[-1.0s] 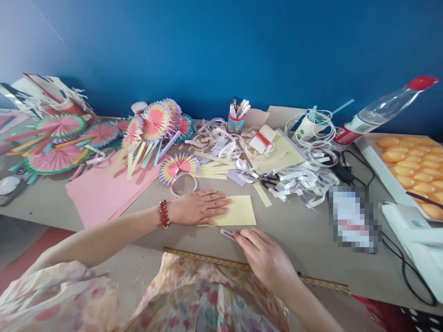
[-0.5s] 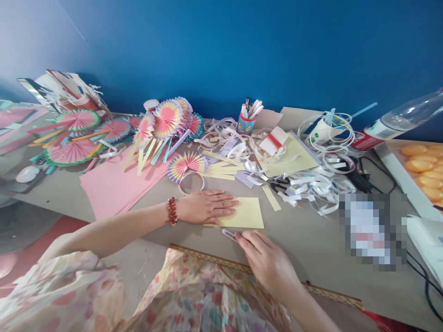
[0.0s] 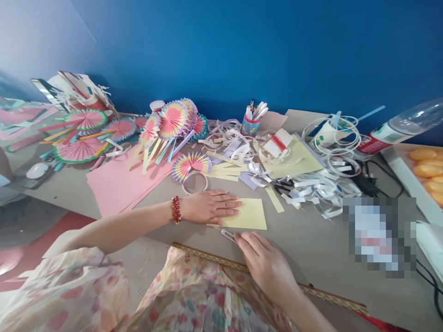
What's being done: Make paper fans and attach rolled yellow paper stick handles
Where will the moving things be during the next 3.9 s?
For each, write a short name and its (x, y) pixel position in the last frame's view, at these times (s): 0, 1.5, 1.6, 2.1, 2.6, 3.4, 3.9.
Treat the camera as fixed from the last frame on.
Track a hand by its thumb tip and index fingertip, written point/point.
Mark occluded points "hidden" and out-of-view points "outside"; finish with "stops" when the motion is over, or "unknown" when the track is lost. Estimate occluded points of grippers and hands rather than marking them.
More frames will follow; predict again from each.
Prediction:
silver craft knife: (236, 239) (324, 234) stops
yellow paper rectangle: hidden hidden hidden hidden (216, 204) (226, 219) (229, 225)
yellow paper rectangle: (239, 213) (239, 213) (239, 213) (245, 208) (263, 180) (256, 177) (256, 177)
left hand: (223, 224)/(241, 215) (226, 234)/(233, 211) (225, 234)/(231, 213) (226, 208)/(220, 210) (207, 187)/(195, 195) (225, 202)/(210, 207) (215, 232)/(211, 238)
right hand: (249, 249)/(235, 238) (283, 237)/(275, 221) (265, 234)/(258, 221) (264, 219)/(264, 210) (291, 181)/(286, 184) (242, 232)/(239, 227) (246, 246)/(245, 246)

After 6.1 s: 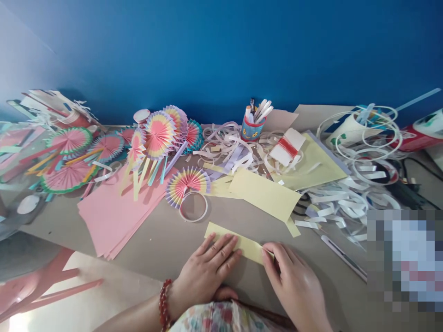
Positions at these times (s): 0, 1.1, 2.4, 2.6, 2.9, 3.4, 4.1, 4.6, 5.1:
yellow paper rectangle: (235, 243) (237, 243) (237, 244) (238, 245) (237, 246) (236, 239) (238, 241) (238, 239) (248, 248)
left hand: (238, 303)/(241, 251) (238, 302)/(241, 251) (217, 278)/(225, 246) (202, 267)/(211, 241) (202, 260)/(210, 236) (218, 287)/(224, 246) (207, 256)/(211, 238) (224, 243)/(229, 230) (223, 244)/(238, 243)
right hand: (268, 252)/(266, 257) (271, 251)/(266, 244) (280, 290)/(267, 271) (282, 291)/(268, 272) (282, 290)/(268, 272) (280, 277)/(270, 251) (270, 268)/(259, 250) (263, 249)/(251, 237) (273, 261)/(263, 262)

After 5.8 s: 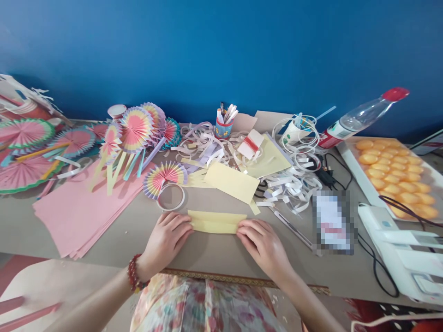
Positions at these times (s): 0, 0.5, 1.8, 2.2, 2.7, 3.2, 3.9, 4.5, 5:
left hand: (190, 229)/(193, 230) (194, 235)/(203, 227) (212, 282)/(218, 236) (212, 282)/(218, 236) (213, 279)/(219, 237) (213, 281)/(219, 235) (218, 285)/(219, 232) (194, 259)/(195, 225) (191, 259)/(195, 226)
right hand: (241, 232)/(238, 235) (236, 227)/(237, 233) (236, 223)/(239, 231) (237, 223)/(240, 230) (240, 222)/(243, 229) (241, 223)/(243, 230) (246, 241)/(230, 230) (257, 242)/(237, 231) (256, 227)/(248, 212)

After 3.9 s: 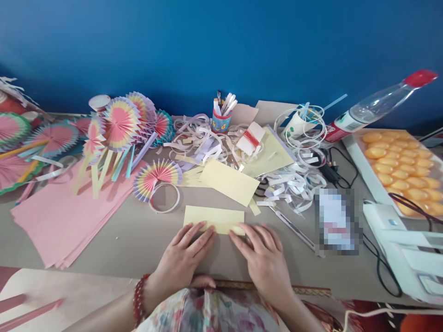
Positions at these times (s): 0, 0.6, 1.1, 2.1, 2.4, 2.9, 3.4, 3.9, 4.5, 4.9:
yellow paper rectangle: (214, 220) (215, 221) (215, 224) (207, 238) (212, 238) (211, 236) (209, 233) stops
left hand: (216, 292)/(217, 235) (191, 264)/(191, 228) (188, 264)/(190, 230) (203, 227)/(208, 208) (209, 231)/(216, 218) (191, 246)/(198, 242) (189, 239)/(190, 241) (189, 246)/(198, 237) (210, 293)/(214, 246) (210, 293)/(214, 246)
right hand: (246, 244)/(229, 232) (257, 244)/(236, 234) (257, 231)/(248, 215) (237, 251)/(221, 239) (232, 241)/(226, 246) (233, 246)/(229, 249) (234, 237)/(235, 244) (233, 232)/(235, 239) stops

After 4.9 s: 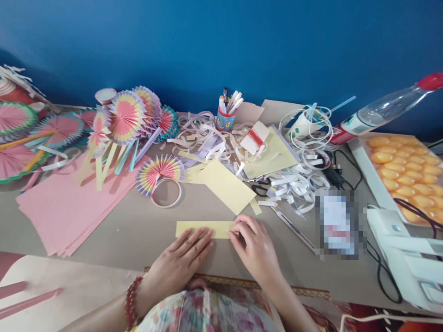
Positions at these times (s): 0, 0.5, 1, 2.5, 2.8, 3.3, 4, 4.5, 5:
right hand: (235, 230)/(235, 237) (235, 230)/(234, 237) (239, 231)/(235, 221) (225, 243)/(214, 232) (225, 243)/(214, 232) (225, 245)/(214, 234) (231, 250)/(222, 235) (236, 246)/(228, 238) (228, 238)/(223, 236)

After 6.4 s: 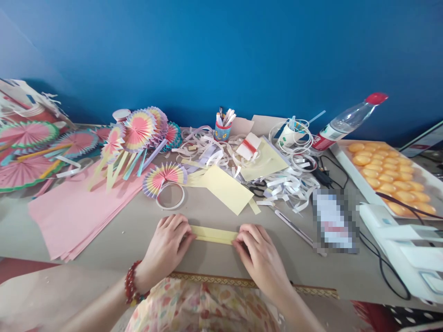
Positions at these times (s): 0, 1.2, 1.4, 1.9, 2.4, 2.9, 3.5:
yellow paper rectangle: (213, 235) (215, 235) (215, 234) (203, 233) (203, 233) (203, 233) (207, 234)
left hand: (192, 232)/(189, 236) (193, 230)/(189, 235) (192, 230)/(188, 235) (185, 230)/(181, 234) (182, 228)/(179, 233) (181, 229)/(181, 230) (180, 240)/(203, 234)
right hand: (240, 239)/(240, 246) (243, 239)/(242, 245) (243, 240)/(239, 244) (235, 246)/(215, 239) (237, 248)/(216, 240) stops

